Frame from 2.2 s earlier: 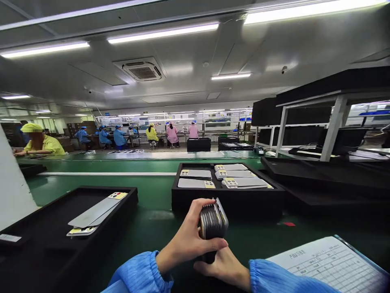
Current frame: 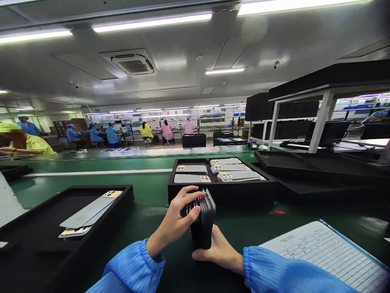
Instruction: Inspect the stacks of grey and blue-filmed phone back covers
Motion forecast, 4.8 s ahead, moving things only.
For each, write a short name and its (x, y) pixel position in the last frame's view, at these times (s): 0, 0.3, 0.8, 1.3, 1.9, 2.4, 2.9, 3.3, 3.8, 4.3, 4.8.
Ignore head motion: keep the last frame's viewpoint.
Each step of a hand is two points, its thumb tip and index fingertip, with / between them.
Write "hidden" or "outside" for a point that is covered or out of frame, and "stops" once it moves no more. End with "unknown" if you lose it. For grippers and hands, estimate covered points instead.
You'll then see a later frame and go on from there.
stack of grey, blue-filmed phone back covers: (202, 220) (202, 221) (199, 222) (200, 219) (193, 224) (196, 263) (200, 276) (200, 273) (189, 239) (198, 226) (219, 206)
left hand: (199, 206)/(206, 195) (202, 210)/(206, 195) (193, 201)/(203, 192) (206, 217)/(199, 198) (185, 187)/(188, 196) (196, 202)/(204, 227) (193, 199)/(208, 213) (214, 232)/(212, 212) (198, 206)/(192, 197) (215, 229)/(203, 202) (220, 265)/(198, 187)
right hand: (193, 256)/(191, 214) (192, 257)/(191, 213) (193, 256)/(191, 213) (193, 257)/(190, 214) (198, 246)/(197, 202) (203, 237)/(189, 227) (205, 224)/(188, 231) (208, 221)/(192, 220) (198, 233)/(190, 209) (193, 270)/(189, 211) (201, 238)/(198, 210)

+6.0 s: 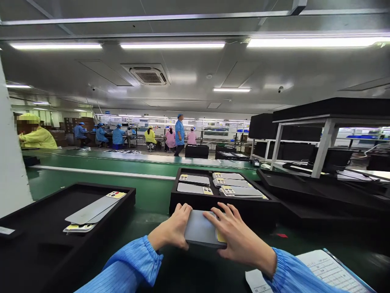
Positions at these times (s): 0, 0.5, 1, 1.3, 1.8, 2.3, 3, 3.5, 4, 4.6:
stack of grey, blue-filmed phone back covers: (205, 229) (203, 230) (216, 184) (200, 165) (193, 170) (192, 171) (194, 171) stops
left hand: (185, 250)/(193, 219) (185, 248)/(194, 217) (197, 227)/(195, 217) (199, 238)/(200, 230) (201, 238)/(202, 228) (200, 238)/(202, 228) (199, 237)/(202, 228) (199, 238)/(203, 230) (198, 237)/(202, 230) (203, 237)/(202, 232)
right hand: (221, 253)/(204, 215) (222, 250)/(203, 215) (229, 197)/(222, 179) (209, 168)/(208, 165) (201, 170)/(200, 167) stops

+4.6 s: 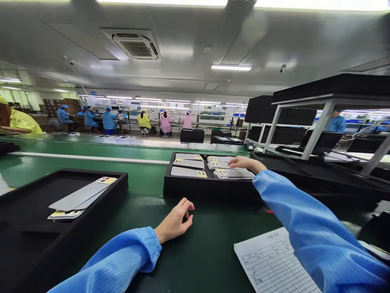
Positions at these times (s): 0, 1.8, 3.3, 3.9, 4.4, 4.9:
stack of grey, blue-filmed phone back covers: (234, 173) hidden (182, 219) (178, 220) (169, 234) (204, 219)
left hand: (195, 216)/(195, 212) (204, 236)/(198, 202) (189, 220)/(196, 222) (178, 205)/(196, 232) (180, 203)/(195, 251) (185, 208)/(190, 202)

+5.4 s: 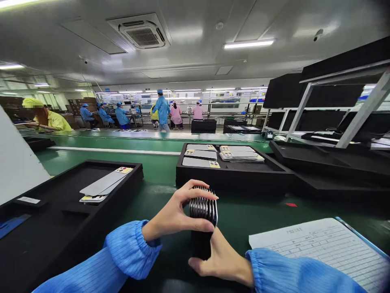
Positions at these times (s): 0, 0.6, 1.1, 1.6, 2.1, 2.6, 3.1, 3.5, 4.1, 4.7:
stack of grey, blue-filmed phone back covers: (203, 221) (198, 216) (198, 213) (208, 246) (219, 219) (215, 222) (215, 216) (211, 213) (200, 209) (202, 216)
left hand: (215, 233)/(218, 202) (212, 209)/(201, 183) (213, 216)/(197, 177) (216, 241)/(209, 195) (220, 244)/(226, 229) (221, 235)/(227, 226) (217, 232)/(220, 221) (214, 231)/(214, 214) (208, 225)/(212, 216) (215, 230)/(223, 222)
right hand: (194, 261)/(190, 215) (193, 263)/(189, 212) (195, 256)/(191, 209) (214, 283)/(200, 247) (213, 248)/(212, 243) (217, 232)/(210, 238) (211, 233)/(203, 224) (210, 233)/(202, 220) (223, 223)/(220, 225) (223, 227)/(214, 212)

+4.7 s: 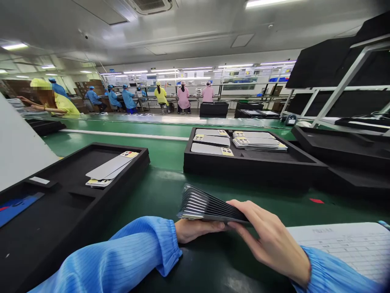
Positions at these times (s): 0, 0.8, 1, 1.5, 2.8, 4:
stack of grey, blue-filmed phone back covers: (212, 208) (214, 208) (215, 207) (217, 203) (217, 226) (230, 239)
left hand: (227, 226)/(237, 217) (229, 231)/(238, 221) (228, 232)/(237, 222) (225, 224)/(232, 220) (218, 220)/(227, 223) (247, 268)/(248, 245)
right hand: (237, 222)/(227, 206) (236, 223)/(229, 205) (236, 224)/(228, 203) (238, 211)/(232, 211) (219, 233)/(223, 232) (247, 217)/(235, 189)

